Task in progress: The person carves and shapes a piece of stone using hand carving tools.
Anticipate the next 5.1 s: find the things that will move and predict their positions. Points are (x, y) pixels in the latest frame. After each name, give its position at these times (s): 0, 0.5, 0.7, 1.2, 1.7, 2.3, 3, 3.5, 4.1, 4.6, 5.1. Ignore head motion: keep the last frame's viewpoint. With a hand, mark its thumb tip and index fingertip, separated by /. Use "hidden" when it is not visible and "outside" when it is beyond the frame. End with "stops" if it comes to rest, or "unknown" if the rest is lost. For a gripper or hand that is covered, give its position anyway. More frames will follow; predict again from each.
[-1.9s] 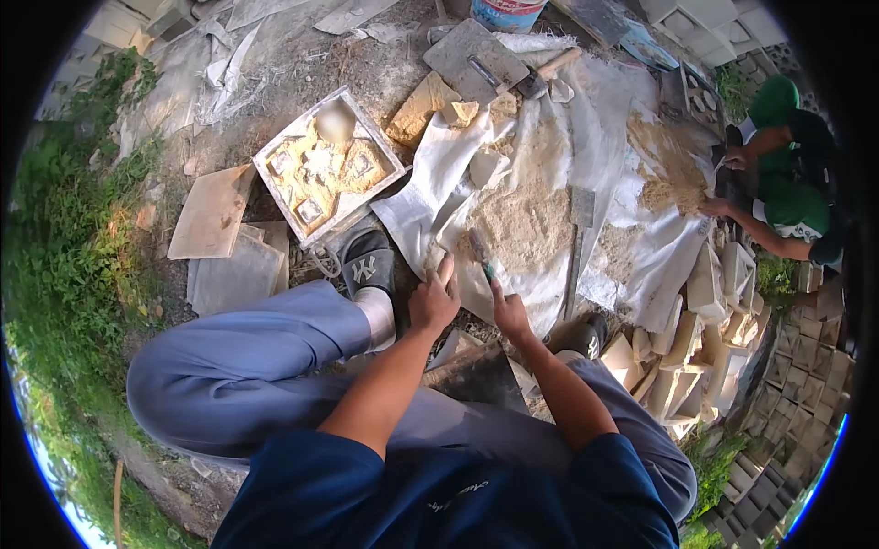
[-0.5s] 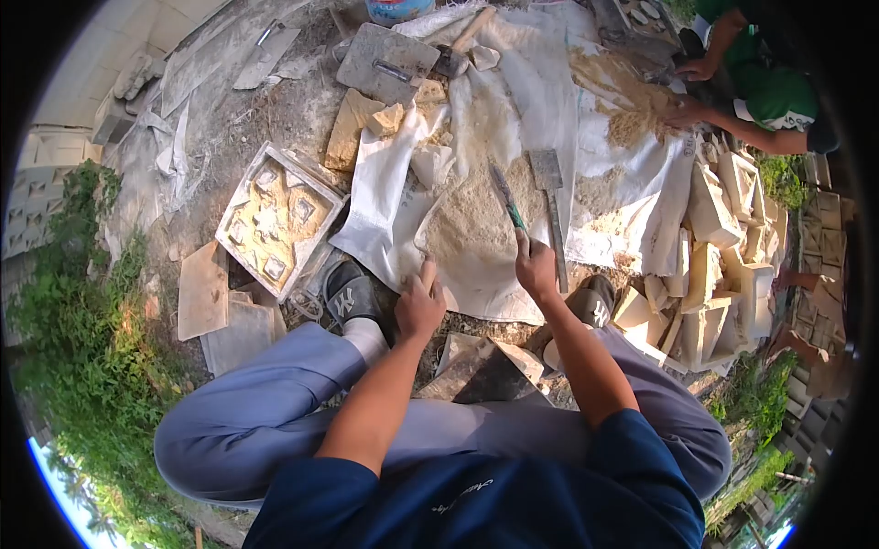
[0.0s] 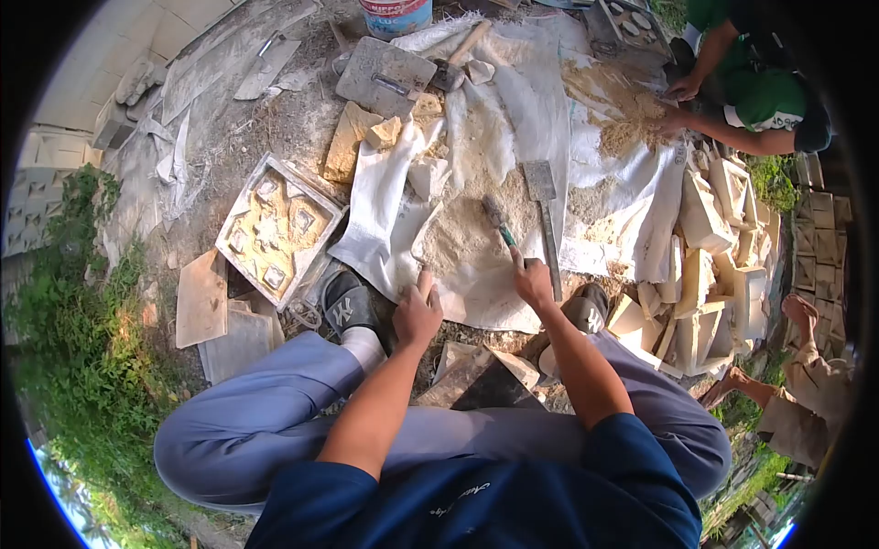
green-handled scraper: (500, 224) (498, 215) (526, 206) (527, 211) (538, 209) (539, 236) (534, 236) (531, 239) (530, 229) (500, 224) (492, 209)
right hand: (513, 249)/(522, 275) (512, 241)/(523, 271) (537, 233)/(538, 265) (538, 235)/(546, 267) (548, 238)/(550, 272) (545, 259)/(546, 286) (540, 265)/(541, 296) (539, 264)/(542, 292) (537, 258)/(540, 289) (514, 248)/(521, 279) (506, 242)/(513, 273)

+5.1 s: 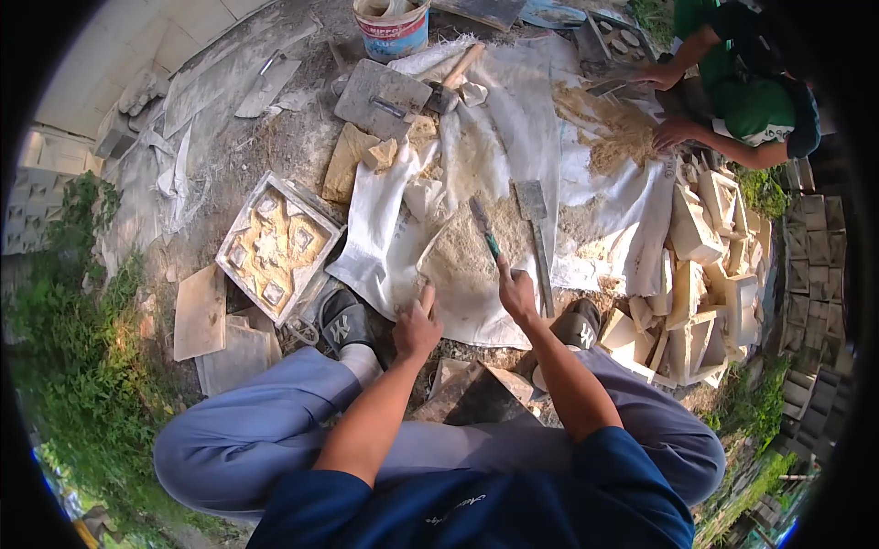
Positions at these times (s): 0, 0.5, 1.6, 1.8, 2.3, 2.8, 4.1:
green-handled scraper: (485, 229) (492, 239) (510, 244) (519, 239) stops
wooden-handled trowel: (424, 279) (423, 278) (425, 277) (429, 261) (443, 222) stops
pale stone chunk: (424, 200) (424, 200) (424, 200) (424, 200) (424, 200) (426, 199) (448, 235)
left hand: (437, 304)/(420, 309) (434, 305)/(417, 309) (429, 306)/(411, 308) (434, 289)/(413, 293) (431, 247)/(418, 244) (442, 213)/(420, 191) (458, 251)/(447, 243)
right hand: (498, 260)/(506, 291) (510, 259)/(517, 288) (520, 270)/(518, 298) (528, 268)/(531, 292) stops

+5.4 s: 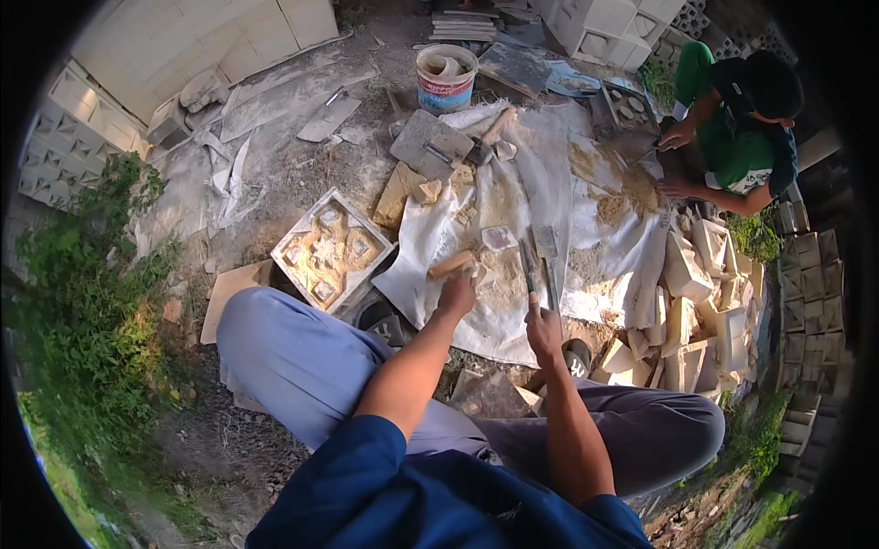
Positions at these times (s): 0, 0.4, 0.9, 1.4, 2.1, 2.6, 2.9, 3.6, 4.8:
green-handled scraper: (529, 272) (506, 274) (513, 282) (503, 278) (506, 273) (503, 280) (502, 274) (526, 279) (497, 269)
left hand: (476, 279)/(472, 270) (488, 264)/(480, 263) (492, 268)/(483, 269) (490, 267)/(481, 269) (485, 267)/(476, 268) (487, 263)/(479, 261) (470, 264)/(464, 260) (462, 274)/(457, 270) (466, 285)/(462, 275)
right hand: (532, 296)/(528, 326) (512, 295)/(516, 320) (518, 299)/(517, 323) (510, 296)/(512, 322) (509, 294)/(507, 318) (509, 298)/(509, 322) (508, 296)/(510, 322) (527, 304)/(524, 326) (502, 295)/(507, 323)

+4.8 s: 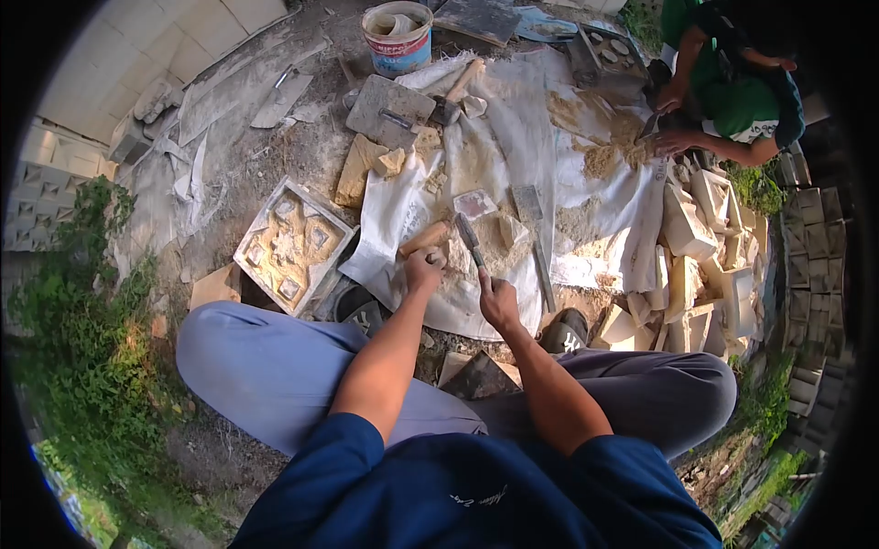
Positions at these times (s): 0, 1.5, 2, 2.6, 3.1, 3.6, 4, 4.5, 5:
green-handled scraper: (471, 243) (485, 251) (478, 259) (471, 244) (478, 253) (474, 267) (466, 257) (465, 265) (485, 242)
left hand: (442, 261)/(437, 250) (445, 248)/(442, 241) (433, 252)/(427, 243) (429, 265)/(419, 254) stops

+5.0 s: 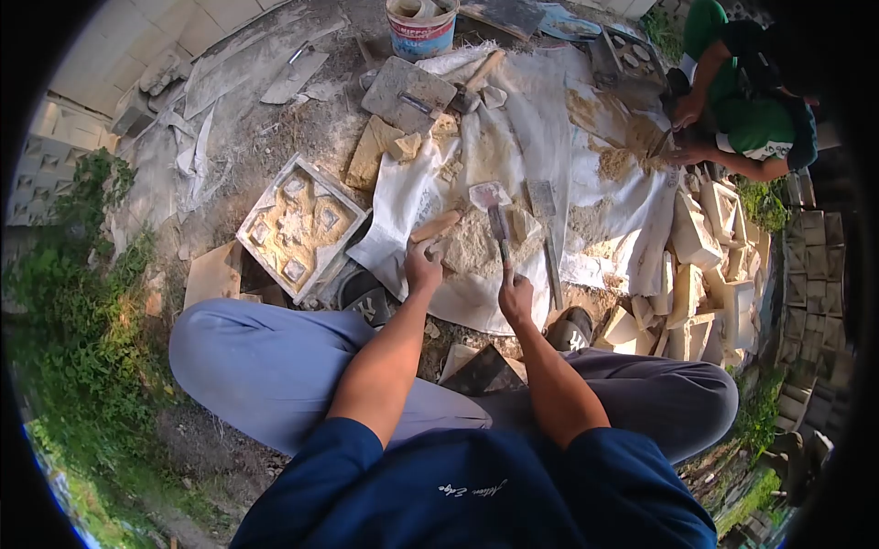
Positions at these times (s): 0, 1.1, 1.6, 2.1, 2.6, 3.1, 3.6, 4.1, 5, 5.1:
green-handled scraper: (500, 235) (498, 248) (505, 256) (498, 249) (486, 244) (484, 233) (502, 220) (493, 235) (485, 233) (486, 246)
pale stone chunk: (449, 253) (453, 253) (459, 249) (473, 249) (463, 245) (464, 244) (463, 243) (462, 248) (455, 253) (454, 255)
left hand: (437, 252)/(431, 237) (441, 250)/(436, 236) (460, 248)/(449, 236) (473, 251)/(446, 229) (478, 261)/(450, 230) (478, 263)/(449, 232) (476, 260)/(452, 226) (476, 259)/(452, 227) (455, 265)/(449, 259) (456, 262)/(452, 258)
right hand: (504, 262)/(504, 290) (502, 270)/(509, 295) (512, 280)/(512, 311) (509, 275)/(513, 306) (498, 268)/(501, 293) (496, 259)/(500, 288) (505, 251)/(504, 277) (498, 265)/(498, 289) (495, 261)/(498, 284) (495, 268)/(498, 292)

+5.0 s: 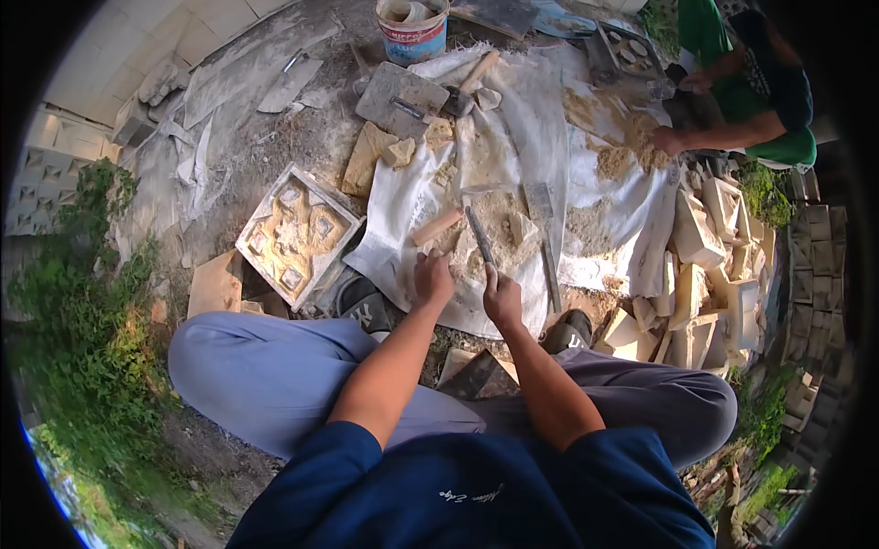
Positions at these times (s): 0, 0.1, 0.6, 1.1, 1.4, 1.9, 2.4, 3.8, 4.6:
green-handled scraper: (479, 237) (481, 251) (476, 245) (480, 236) (475, 253) (476, 235) (487, 231) (475, 258) (486, 232)

